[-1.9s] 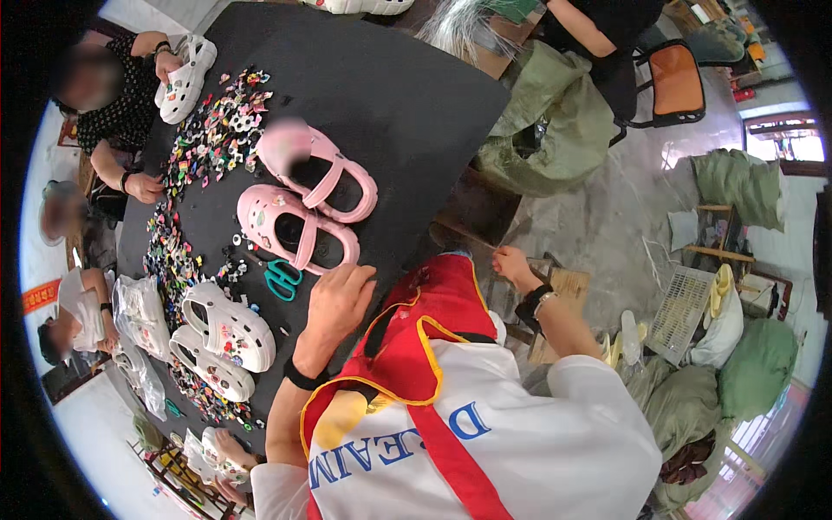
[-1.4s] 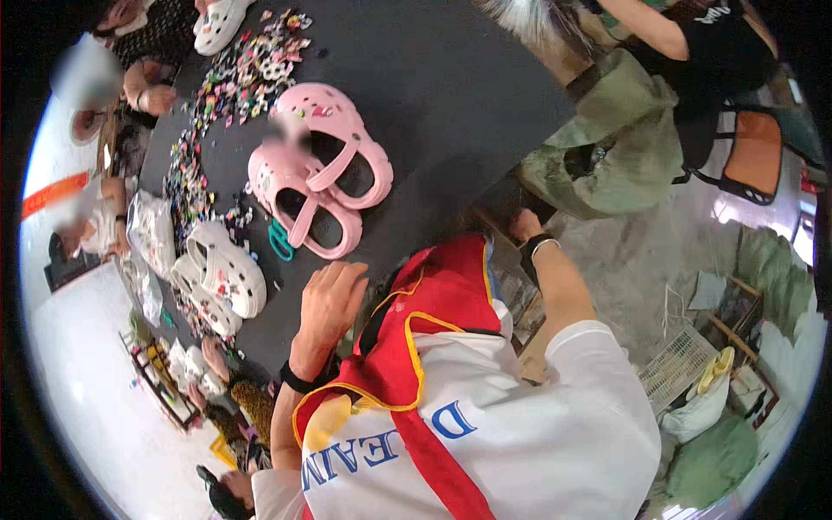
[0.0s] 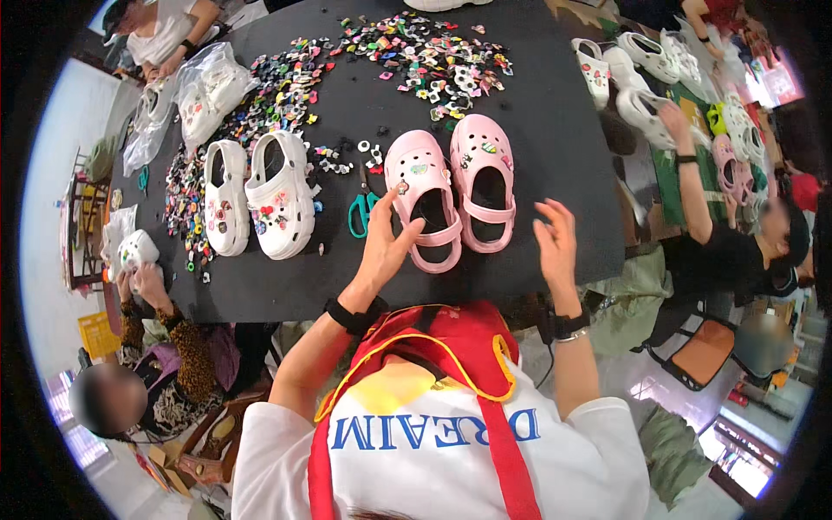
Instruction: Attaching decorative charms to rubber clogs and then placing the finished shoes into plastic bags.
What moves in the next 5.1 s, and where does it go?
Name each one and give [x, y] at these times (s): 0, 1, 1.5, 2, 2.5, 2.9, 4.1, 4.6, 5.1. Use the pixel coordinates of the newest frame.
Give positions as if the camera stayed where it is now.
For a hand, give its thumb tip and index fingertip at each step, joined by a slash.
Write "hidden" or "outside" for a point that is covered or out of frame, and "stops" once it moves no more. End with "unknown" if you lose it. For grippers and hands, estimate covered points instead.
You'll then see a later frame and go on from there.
pink rubber clog: [424, 200] [465, 217] [468, 220] [469, 220] [467, 221] [467, 221] [468, 218] [471, 217] [470, 211]
pink rubber clog: [484, 179] [520, 198] [523, 200] [523, 201] [519, 197] [539, 196] [522, 202] [521, 203] [514, 183]
left hand: [422, 226]/[391, 187] [464, 253]/[439, 216] [449, 210]/[462, 188] [474, 192]/[484, 176] [509, 189]/[522, 174] [523, 196]/[534, 188] [458, 202]/[457, 188] [459, 194]/[450, 191] [430, 185]/[409, 171]
right hand: [539, 225]/[540, 207] [543, 222]/[544, 181] [532, 226]/[522, 219] [543, 220]/[535, 217] [534, 178]/[516, 171] [521, 209]/[509, 202] [491, 227]/[508, 201] [495, 210]/[501, 198] [493, 211]/[491, 204]

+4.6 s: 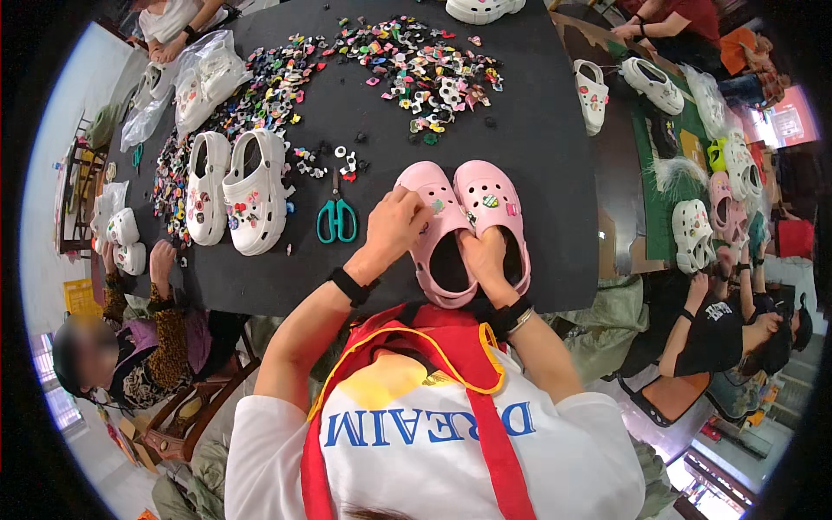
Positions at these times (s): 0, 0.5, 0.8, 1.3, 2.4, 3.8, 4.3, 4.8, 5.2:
pink rubber clog: [437, 234] [437, 228] [425, 237] [460, 232] [643, 194] [634, 213] stops
pink rubber clog: [493, 224] [487, 203] [476, 205] [515, 209] [620, 162] [617, 180] stops
white clog with cherry charm: [256, 191] [256, 191] [256, 191] [256, 191] [256, 191] [236, 211] [246, 189] [243, 188] [363, 211]
white clog with pink charms: [207, 187] [207, 187] [207, 187] [207, 187] [207, 187] [182, 206] [203, 184] [206, 160] [405, 165]
left hand: [427, 210]/[418, 206] [401, 197]/[384, 181] [389, 210]/[376, 191] [391, 205]/[388, 179] [397, 242]/[393, 223] [213, 198]/[213, 185] [215, 171]/[213, 157] [215, 161]/[215, 133] [395, 200]/[414, 197]
right hand: [464, 229]/[472, 217] [460, 230]/[461, 223] [453, 266]/[474, 230] [503, 247]/[513, 240] [631, 159]/[627, 145] [166, 497]/[160, 455] unknown

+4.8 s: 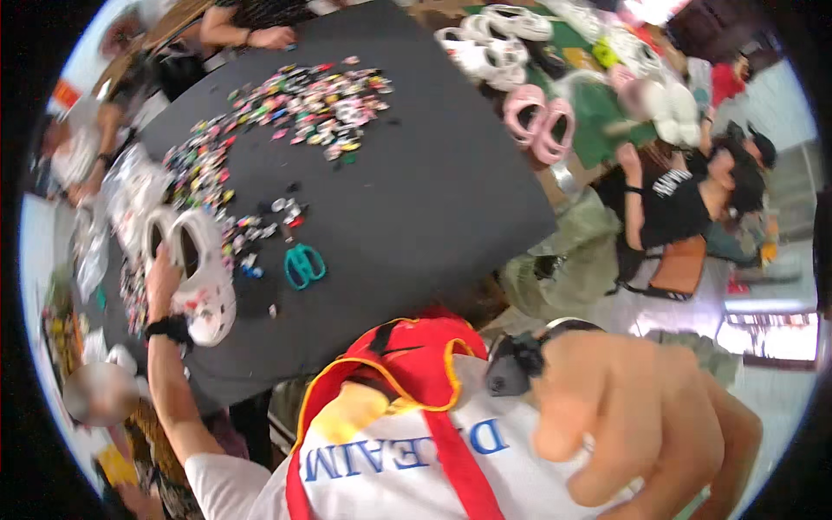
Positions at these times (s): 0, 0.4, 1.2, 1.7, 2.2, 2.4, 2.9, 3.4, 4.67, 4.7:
white clog with cherry charm: [204, 276] [319, 238] [350, 222] [350, 220] [358, 242] stops
white clog with pink charms: [161, 260] [340, 175] [397, 191] stops
left hand: [169, 261]/[159, 234] [344, 216]/[359, 206] [335, 238]/[324, 225] [344, 238]/[328, 227] [320, 227]/[322, 220] [331, 223]/[333, 215] [357, 227]/[358, 209] [358, 228]/[351, 220] [329, 244]/[333, 232] [330, 243]/[334, 230]
right hand: outside [632, 497]/[640, 491] [383, 229]/[372, 227] [355, 204]/[344, 203] [363, 230]/[351, 228] [373, 212]/[347, 222] [373, 213]/[351, 221] [380, 208]/[352, 220] [357, 245]/[345, 235] [357, 246]/[345, 235]

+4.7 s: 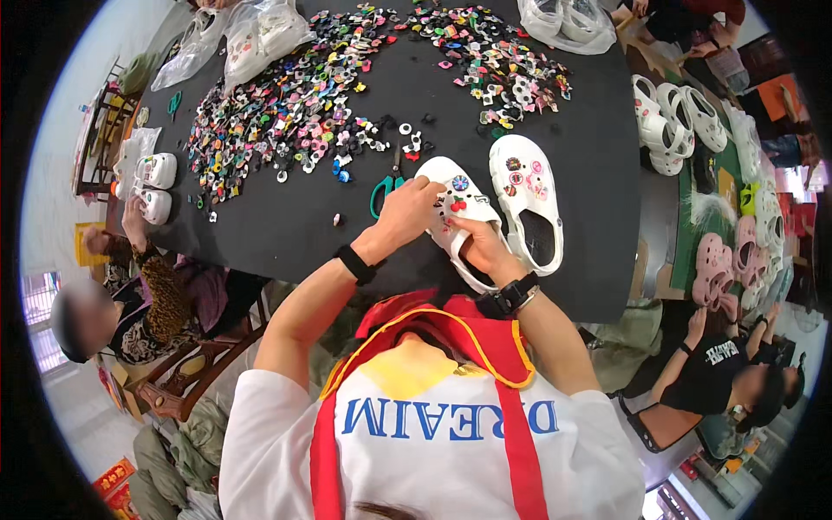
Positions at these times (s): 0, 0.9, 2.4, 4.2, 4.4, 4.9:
left hand: [431, 200]/[442, 192] [479, 206]/[479, 200] [420, 198]/[424, 180] [450, 173]/[458, 165] [435, 197]/[440, 189] [439, 213]/[448, 201]
right hand: [454, 219]/[449, 202] [491, 202]/[467, 193] [458, 213]/[452, 198] [457, 217]/[447, 203] [459, 225]/[450, 206] [461, 225]/[454, 206]

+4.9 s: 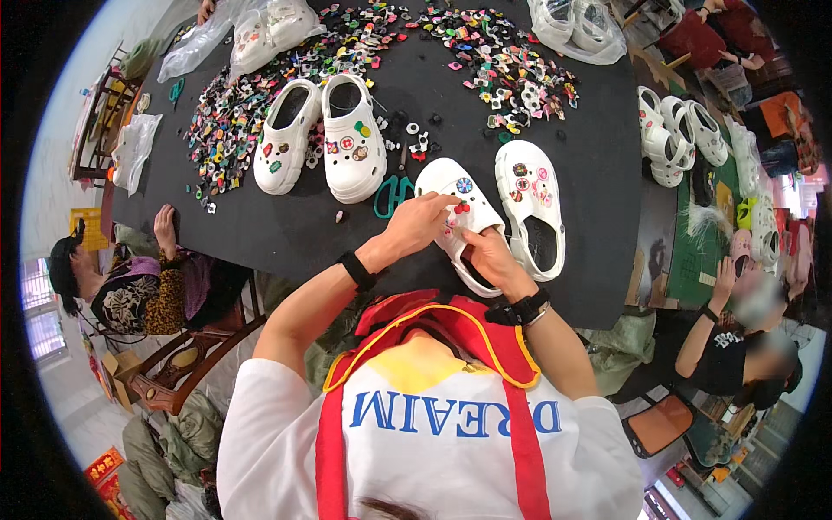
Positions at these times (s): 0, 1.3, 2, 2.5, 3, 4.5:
white clog with pink charms: [530, 208] [529, 205] [528, 203] [547, 204] [522, 219] [525, 214]
left hand: [444, 214]/[454, 202] [438, 164]/[445, 168] [495, 212]/[521, 198] [498, 186]/[512, 173] [492, 198]/[507, 181] [509, 212]/[506, 204]
right hand: [465, 227]/[459, 208] [550, 226]/[537, 223] [553, 207]/[538, 195] [577, 216]/[558, 196] [524, 231]/[511, 226] [516, 219]/[520, 198]

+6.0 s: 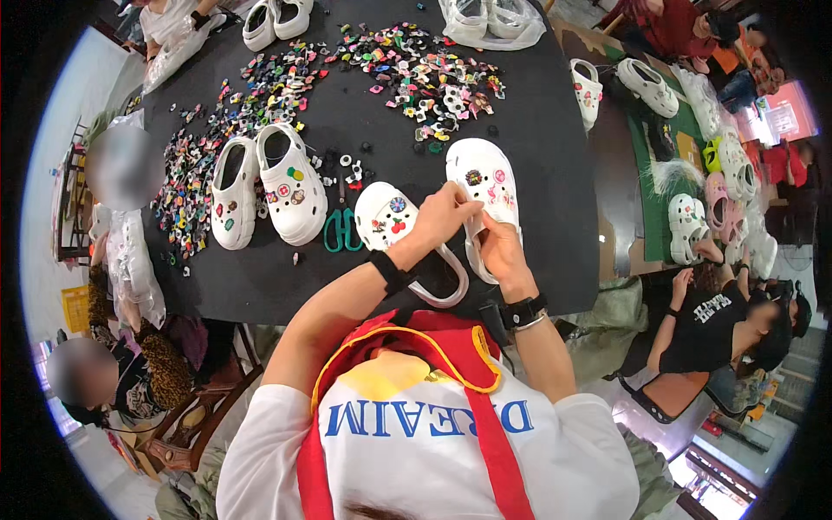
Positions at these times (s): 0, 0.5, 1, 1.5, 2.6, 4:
white clog with pineapple charm: [290, 183] [290, 183] [290, 183] [290, 183] [298, 185] [551, 235]
white clog with green charms: [234, 192] [234, 192] [234, 192] [238, 194] [259, 199] [581, 225]
left hand: [479, 204]/[461, 204] [488, 214]/[470, 216] [485, 213]/[468, 212] [241, 199]/[225, 179] [277, 171]/[263, 184] [532, 177]/[542, 164]
right hand: [487, 213]/[481, 200] [497, 222]/[487, 210] [491, 217]/[483, 202] [494, 210]/[482, 203] [500, 239]/[494, 230] [593, 278]/[603, 271]

